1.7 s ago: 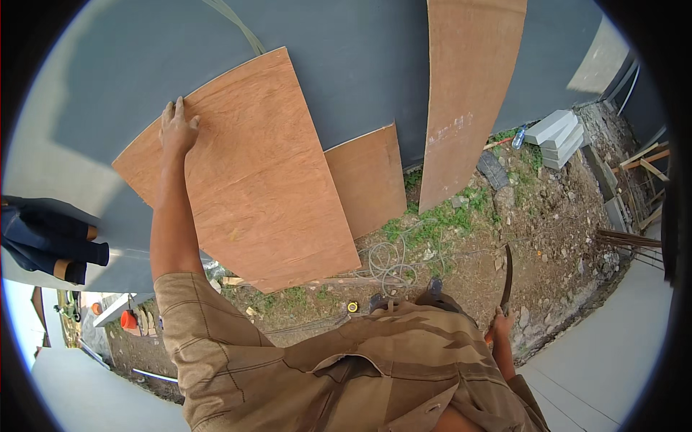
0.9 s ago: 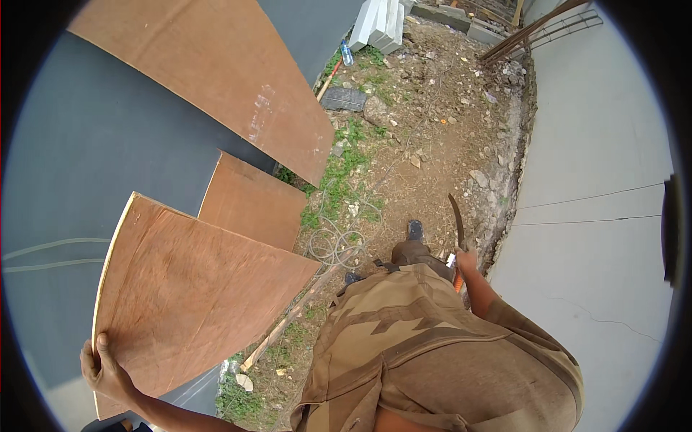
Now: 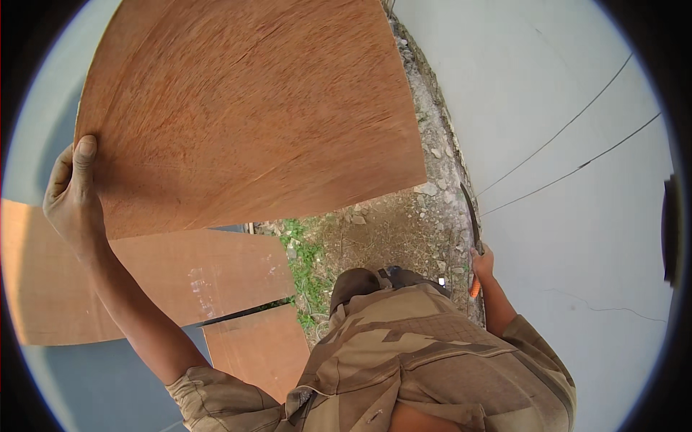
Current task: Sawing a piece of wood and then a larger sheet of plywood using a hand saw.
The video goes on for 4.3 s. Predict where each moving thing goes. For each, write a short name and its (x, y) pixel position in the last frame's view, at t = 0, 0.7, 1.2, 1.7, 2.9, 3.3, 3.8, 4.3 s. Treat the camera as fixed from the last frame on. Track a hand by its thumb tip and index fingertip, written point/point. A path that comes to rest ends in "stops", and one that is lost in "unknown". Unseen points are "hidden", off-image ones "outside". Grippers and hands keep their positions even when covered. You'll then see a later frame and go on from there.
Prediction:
large plywood sheet: (254, 108) (343, 110) (361, 78) (383, 66) (348, 92) (344, 95) (350, 89) (410, 69)
curved hand saw with orange handle: (476, 230) (478, 223) (488, 46) (498, 39) (426, 31) (421, 28) (437, 27) (562, 85)
left hand: (84, 136)/(83, 144) (275, 36)/(263, 32) (313, 14)/(296, 9) outside (303, 21)/(290, 15) (301, 25)/(284, 21) (313, 19)/(294, 16) outside
right hand: (473, 249)/(477, 245) (452, 260)/(455, 267) (430, 94)/(450, 103) (444, 82)/(468, 91) (412, 118)/(429, 112) (408, 127)/(426, 120) (418, 119)/(432, 117) (504, 121)/(507, 128)

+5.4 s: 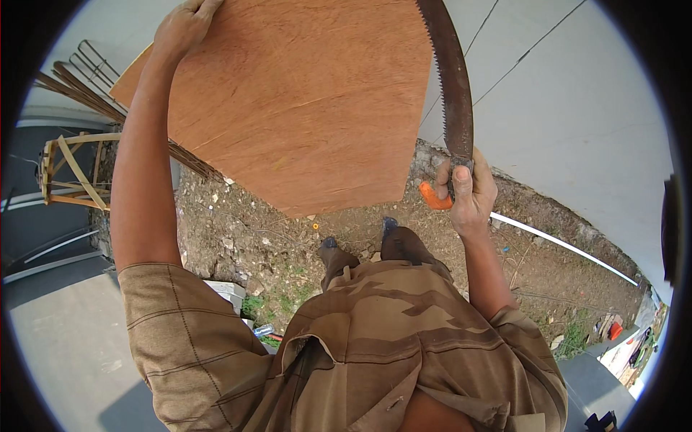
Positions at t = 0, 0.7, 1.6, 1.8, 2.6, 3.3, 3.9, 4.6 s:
large plywood sheet: (297, 103) (292, 105) (288, 97) (284, 103) (286, 115) (284, 99) (279, 105) (280, 107)
curved hand saw with orange handle: (457, 92) (309, 84) (292, 104) (289, 100) (309, 66) (279, 66) (266, 35) (283, 84)
left hand: outside/(211, 2) outside/(218, 11) (223, 0)/(212, 29) outside/(214, 32) outside/(224, 26) outside/(215, 28) (234, 4)/(206, 41) (227, 10)/(204, 49)
right hand: (463, 166)/(456, 140) (315, 198)/(329, 166) (314, 205)/(324, 174) (316, 201)/(328, 168) (333, 173)/(342, 145) (298, 161)/(311, 129) (286, 127)/(299, 96) (297, 177)/(309, 145)

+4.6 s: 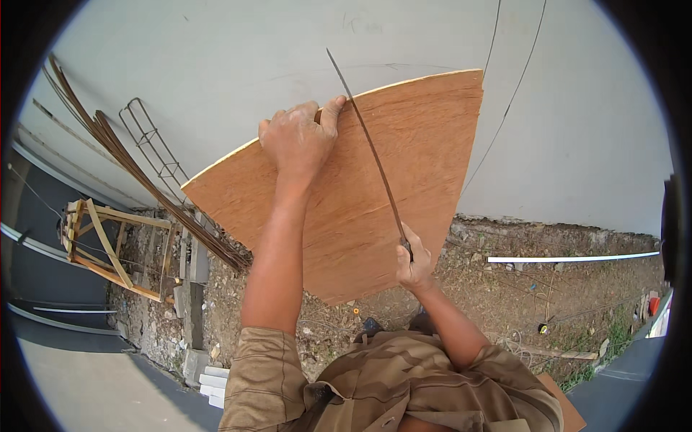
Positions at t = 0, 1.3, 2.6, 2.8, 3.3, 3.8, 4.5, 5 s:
large plywood sheet: (346, 189) (336, 260) (336, 260) (336, 260) (336, 260) (336, 260) (349, 203) (353, 213)
curved hand saw with orange handle: (378, 162) (387, 152) (409, 281) (405, 283) (410, 283) (397, 205) (392, 174) (393, 173)
left hand: (339, 101)/(313, 129) (363, 194)/(352, 187) (406, 411)/(403, 414) (376, 418)/(376, 416) (380, 425)/(375, 431) (315, 182)/(301, 157) (354, 120)/(319, 145) (360, 129)/(324, 155)
right hand: (394, 231)/(402, 205) (407, 234)/(409, 214) (408, 229)/(407, 216) (406, 230)/(403, 220) (408, 231)/(404, 222) (408, 269)/(410, 243) (415, 264)/(419, 232) (413, 256)/(419, 221)

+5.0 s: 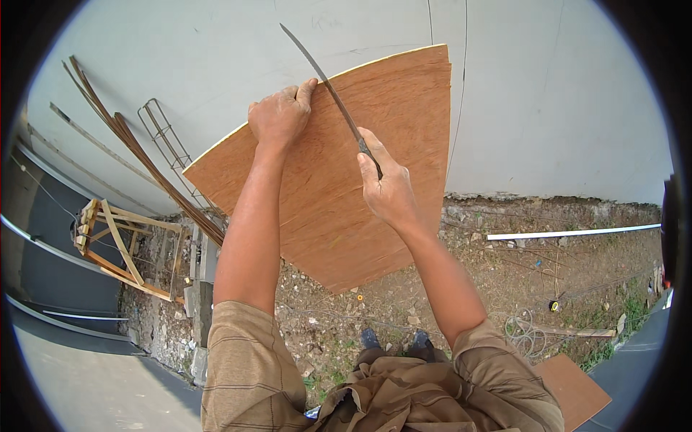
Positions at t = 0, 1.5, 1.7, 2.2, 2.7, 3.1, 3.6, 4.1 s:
curved hand saw with orange handle: (337, 99) (336, 85) (344, 91) (377, 136) (382, 150) (359, 109) (357, 132) (357, 131)
left hand: (316, 81)/(297, 107) (326, 91)/(309, 115) (328, 86)/(318, 103) (327, 80)/(318, 96) (318, 75)/(311, 90) (327, 75)/(319, 92) (315, 78)/(310, 95) (318, 77)/(312, 92)
right hand: (366, 163)/(367, 136) (364, 139)/(364, 110) (374, 153)/(373, 117) (411, 209)/(410, 172) (414, 223)/(414, 188) (388, 173)/(389, 137) (386, 194)/(383, 158) (385, 198)/(385, 161)

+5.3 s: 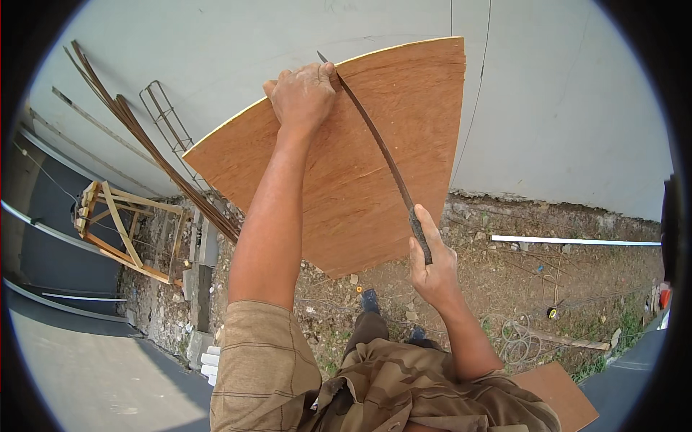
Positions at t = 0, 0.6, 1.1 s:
right hand: (407, 234)/(415, 197) (403, 229)/(408, 189) (398, 225)/(406, 186)

